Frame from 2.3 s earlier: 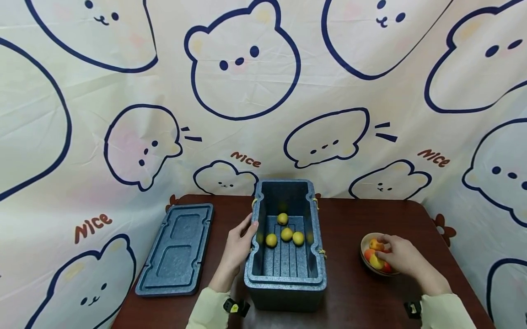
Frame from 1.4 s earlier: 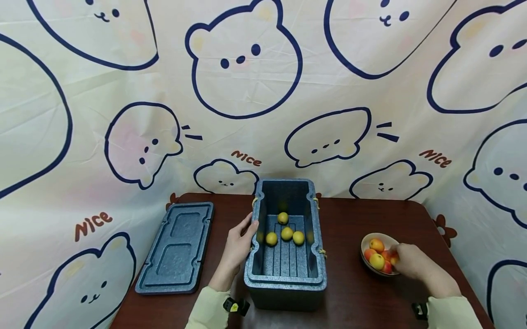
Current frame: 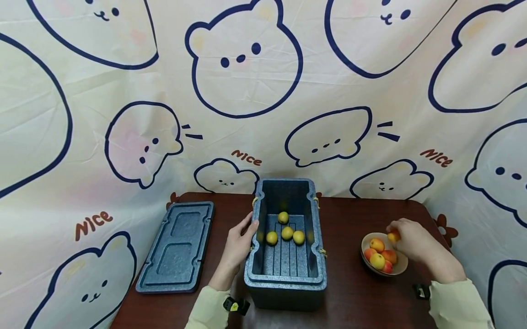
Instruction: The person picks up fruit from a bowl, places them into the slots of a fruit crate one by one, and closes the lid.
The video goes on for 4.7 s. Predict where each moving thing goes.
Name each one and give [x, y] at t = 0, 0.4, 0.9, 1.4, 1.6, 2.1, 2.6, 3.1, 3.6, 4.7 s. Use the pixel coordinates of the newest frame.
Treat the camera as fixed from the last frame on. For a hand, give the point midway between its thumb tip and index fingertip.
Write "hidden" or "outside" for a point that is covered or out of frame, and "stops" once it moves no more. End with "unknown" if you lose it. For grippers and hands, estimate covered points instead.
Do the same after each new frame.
orange-yellow peach: [394, 237] [388, 226] [375, 212] [362, 202] [358, 200] [346, 197] [336, 195] [325, 195] [322, 196] [312, 199]
right hand: [386, 240] [380, 231] [366, 214] [354, 204] [349, 202] [337, 199] [326, 198] [316, 198] [312, 200] [302, 202]

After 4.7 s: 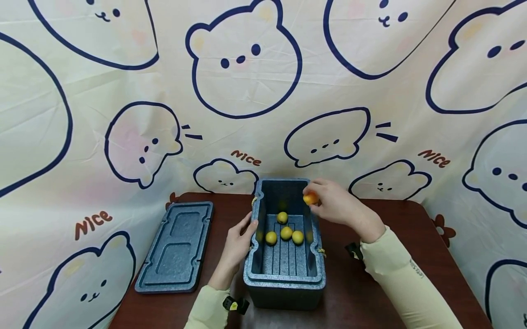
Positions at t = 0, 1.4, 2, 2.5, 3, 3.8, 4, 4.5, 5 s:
orange-yellow peach: [310, 198] [296, 201] [290, 203] [286, 205] [283, 207] [297, 260] [301, 274] stops
right hand: [301, 202] [286, 206] [280, 208] [277, 209] [274, 210] [275, 209] [275, 208] [297, 200] [343, 203]

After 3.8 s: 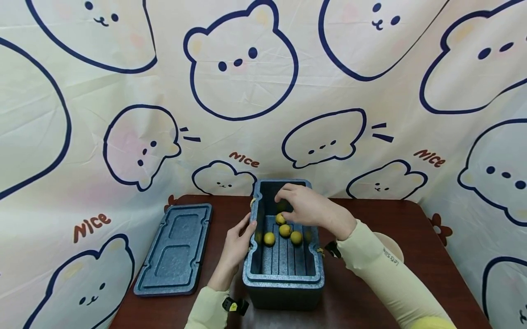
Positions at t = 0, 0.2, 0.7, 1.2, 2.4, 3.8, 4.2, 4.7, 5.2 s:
orange-yellow peach: [296, 260] [300, 275] stops
yellow lemon: hidden hidden hidden [373, 261] [373, 261] hidden [374, 260] [376, 259] [377, 250]
right hand: [273, 209] [273, 208] [295, 200] [340, 203] [354, 241] [359, 254] [364, 259] [368, 262] [369, 250]

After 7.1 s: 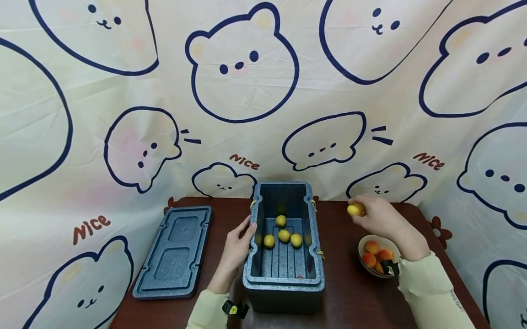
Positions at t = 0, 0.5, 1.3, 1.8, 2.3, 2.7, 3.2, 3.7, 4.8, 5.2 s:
yellow lemon: [356, 209] [343, 204] [319, 200] [305, 200] [295, 200] [289, 202] [282, 205] [278, 207] [298, 264] [298, 264]
right hand: [345, 211] [333, 206] [309, 202] [295, 202] [285, 204] [279, 205] [272, 208] [268, 210] [274, 209] [290, 205]

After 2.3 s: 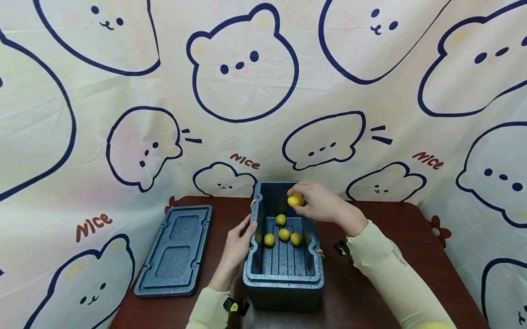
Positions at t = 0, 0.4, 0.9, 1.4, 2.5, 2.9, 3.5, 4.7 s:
yellow lemon: [295, 199] [289, 201] [282, 204] [279, 206] [298, 262] stops
right hand: [285, 203] [279, 203] [272, 206] [269, 208] [274, 208] [290, 203] [350, 216] [369, 256]

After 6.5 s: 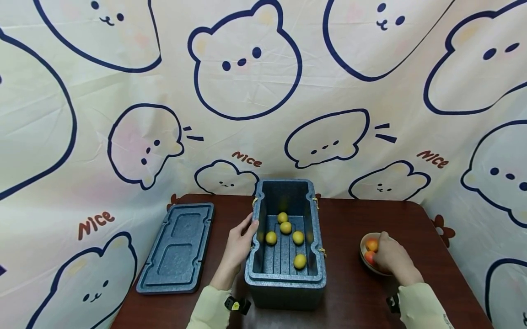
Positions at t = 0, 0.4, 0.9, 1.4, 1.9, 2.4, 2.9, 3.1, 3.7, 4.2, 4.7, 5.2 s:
red-orange peach: hidden [385, 248] [385, 238] [380, 218] [370, 206] [356, 198] [341, 193] [334, 193] [317, 195] [304, 198] [294, 202] [288, 208]
right hand: [375, 248] [377, 251] [377, 239] [370, 219] [360, 208] [347, 200] [332, 196] [325, 196] [307, 199] [294, 203] [284, 207] [278, 213]

